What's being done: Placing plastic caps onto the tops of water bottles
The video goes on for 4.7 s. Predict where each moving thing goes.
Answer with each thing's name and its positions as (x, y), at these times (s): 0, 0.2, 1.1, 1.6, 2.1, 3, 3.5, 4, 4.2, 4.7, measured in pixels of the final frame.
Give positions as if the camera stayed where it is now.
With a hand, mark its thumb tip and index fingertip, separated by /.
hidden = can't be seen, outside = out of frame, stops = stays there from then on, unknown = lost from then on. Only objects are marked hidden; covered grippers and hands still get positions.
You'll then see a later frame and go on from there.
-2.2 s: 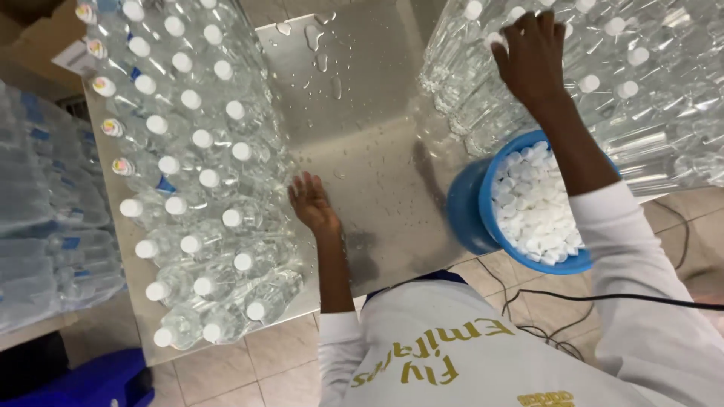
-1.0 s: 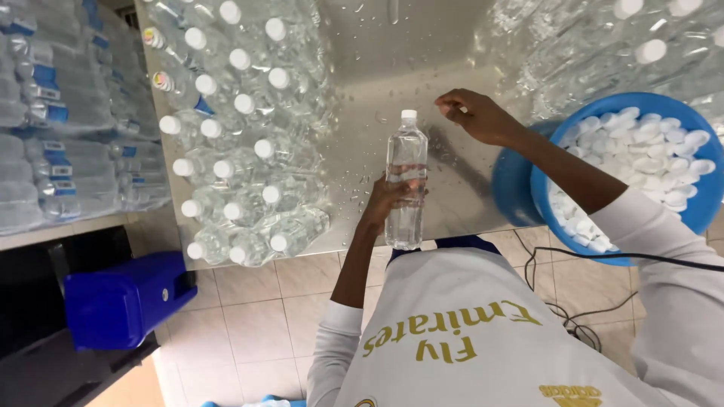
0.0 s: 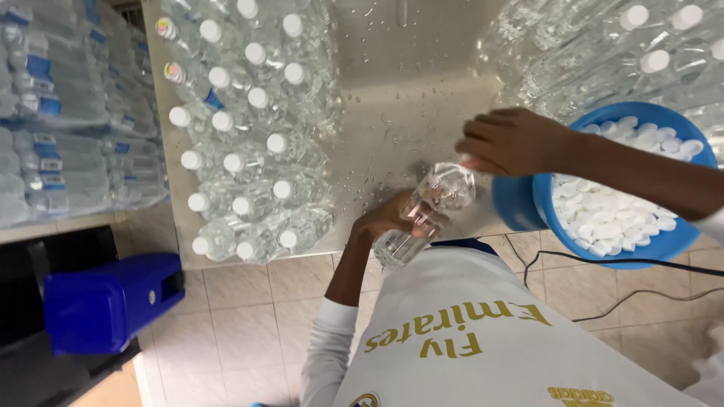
clear water bottle with white cap: (428, 213) (433, 234) (338, 138) (322, 129) stops
clear water bottle with white cap: hidden hidden hidden hidden hidden (425, 191) (434, 218) (448, 204) (431, 201) (343, 187)
left hand: (422, 240)/(448, 203) (413, 250)/(452, 231) (347, 154)/(345, 151) (340, 168)/(321, 160) (401, 176)/(386, 159) (421, 218)/(431, 178) (425, 246)/(437, 197) (447, 234)/(436, 181) (439, 217)/(429, 173) (358, 240)/(343, 221)
right hand: (463, 166)/(471, 151) (486, 189)/(492, 183) (318, 119)/(327, 108) (371, 136)/(362, 120) unknown

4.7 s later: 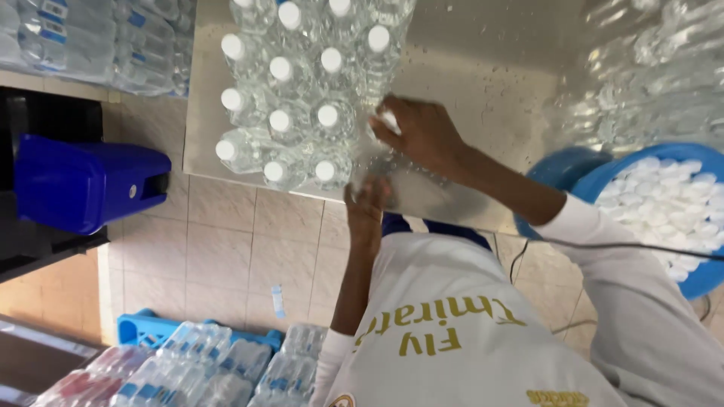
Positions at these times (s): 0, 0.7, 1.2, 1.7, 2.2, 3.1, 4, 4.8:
clear water bottle with white cap: (377, 147) (376, 116) stops
clear water bottle with white cap: hidden hidden (678, 80) (570, 160) (500, 219) (464, 190) (370, 154) (370, 154)
left hand: (373, 206)/(362, 183) (396, 190)/(394, 175) (503, 153)/(502, 146) (547, 204)/(548, 123) (491, 237)/(512, 194) (470, 210)/(472, 165) (324, 191)/(297, 187) (474, 189)/(474, 176)
right hand: (372, 122)/(382, 116) (543, 130)/(545, 111) (702, 44)/outside (608, 155)/(617, 127) (571, 182)/(603, 195) (521, 156)/(530, 187) (439, 177)/(434, 142) unknown

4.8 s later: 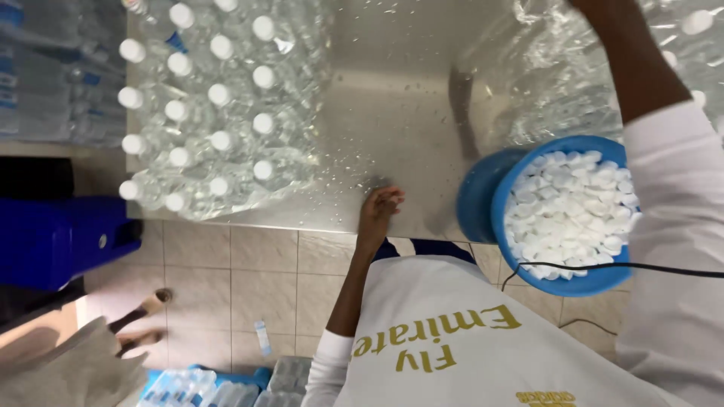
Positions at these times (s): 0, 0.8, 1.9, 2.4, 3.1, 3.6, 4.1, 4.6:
clear water bottle with white cap: hidden (411, 179) (401, 228) (389, 233) (370, 213) (284, 223) (271, 217) (271, 217)
clear water bottle with white cap: hidden hidden hidden hidden hidden hidden (552, 53) (520, 87)
left hand: (395, 200)/(395, 187) (413, 182)/(426, 172) (384, 248)/(420, 224) (375, 255)/(400, 217) (373, 224)/(371, 189) (331, 223)/(285, 210) (349, 234)/(344, 228) (447, 178)/(435, 153)

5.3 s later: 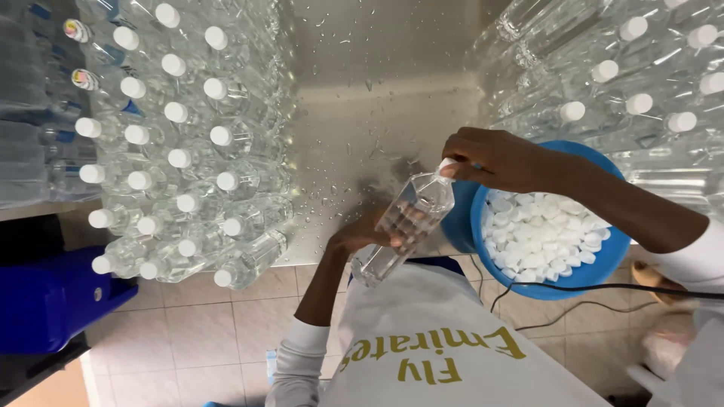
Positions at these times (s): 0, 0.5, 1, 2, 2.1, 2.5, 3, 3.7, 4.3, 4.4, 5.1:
clear water bottle with white cap: (405, 224) (387, 249) (406, 229) (311, 30) (304, 17) outside stops
clear water bottle with white cap: hidden hidden hidden hidden hidden hidden hidden (375, 183) (374, 197) (373, 199) (381, 228)
left hand: (404, 240)/(418, 200) (386, 263)/(412, 226) (413, 243)/(401, 206) (359, 201)/(346, 181) (359, 201)/(347, 182) (361, 205)/(351, 184) (378, 201)/(373, 181) (387, 189)/(380, 173) (381, 215)/(381, 186) (380, 223)/(383, 187) (398, 250)/(389, 209)
right hand: (445, 166)/(446, 162) (427, 216)/(443, 204) (443, 149)/(470, 176) unknown

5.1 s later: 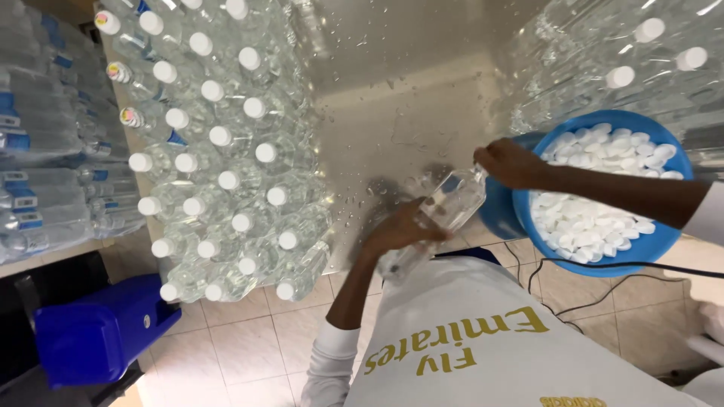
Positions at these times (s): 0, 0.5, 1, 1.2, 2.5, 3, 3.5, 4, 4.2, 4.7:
clear water bottle with white cap: (436, 220) (394, 100) (306, 16) (303, 9) outside stops
clear water bottle with white cap: hidden hidden hidden hidden (429, 184) (442, 187) (424, 191) (429, 227) (437, 236) (431, 257)
blue bowl of white caps: (602, 192) (602, 192) (602, 192) (602, 192) (595, 197) (565, 194) (563, 186) stops
left hand: (459, 240)/(437, 201) (420, 138)/(364, 108) (451, 203)/(429, 174) (483, 213)/(467, 182) (423, 200)/(409, 167) (424, 197)/(429, 174) (419, 197)/(416, 175) (419, 249)/(426, 203) (436, 260)/(449, 213) (419, 272)/(452, 257)
right hand: (474, 156)/(496, 175) (382, 65)/(397, 61) (335, 36)/(337, 16) (339, 24)/outside (682, 209)/(684, 210) (586, 256)/(600, 262) (560, 178)/(558, 162) (455, 168)/(441, 159) (470, 173)/(517, 178) (485, 214)/(492, 193)

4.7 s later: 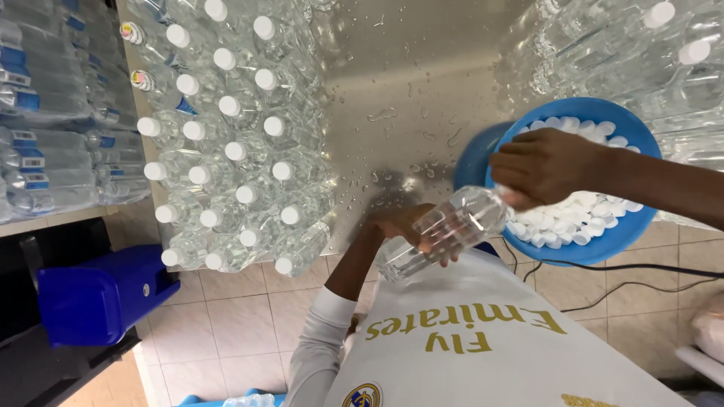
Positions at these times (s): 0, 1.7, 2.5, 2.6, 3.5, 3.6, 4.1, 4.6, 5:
clear water bottle with white cap: (443, 233) outside hidden hidden hidden hidden hidden hidden hidden
clear water bottle with white cap: hidden hidden (432, 160) (412, 172) (434, 199) (437, 199) (433, 244) (438, 181) (386, 106)
left hand: (427, 252)/(461, 240) (456, 166)/(441, 132) (445, 182)/(434, 147) (426, 178)/(420, 161) (448, 227)/(439, 180) (446, 227)/(440, 182) (423, 272)/(453, 237) (423, 182)/(438, 158) (411, 133)/(352, 102)

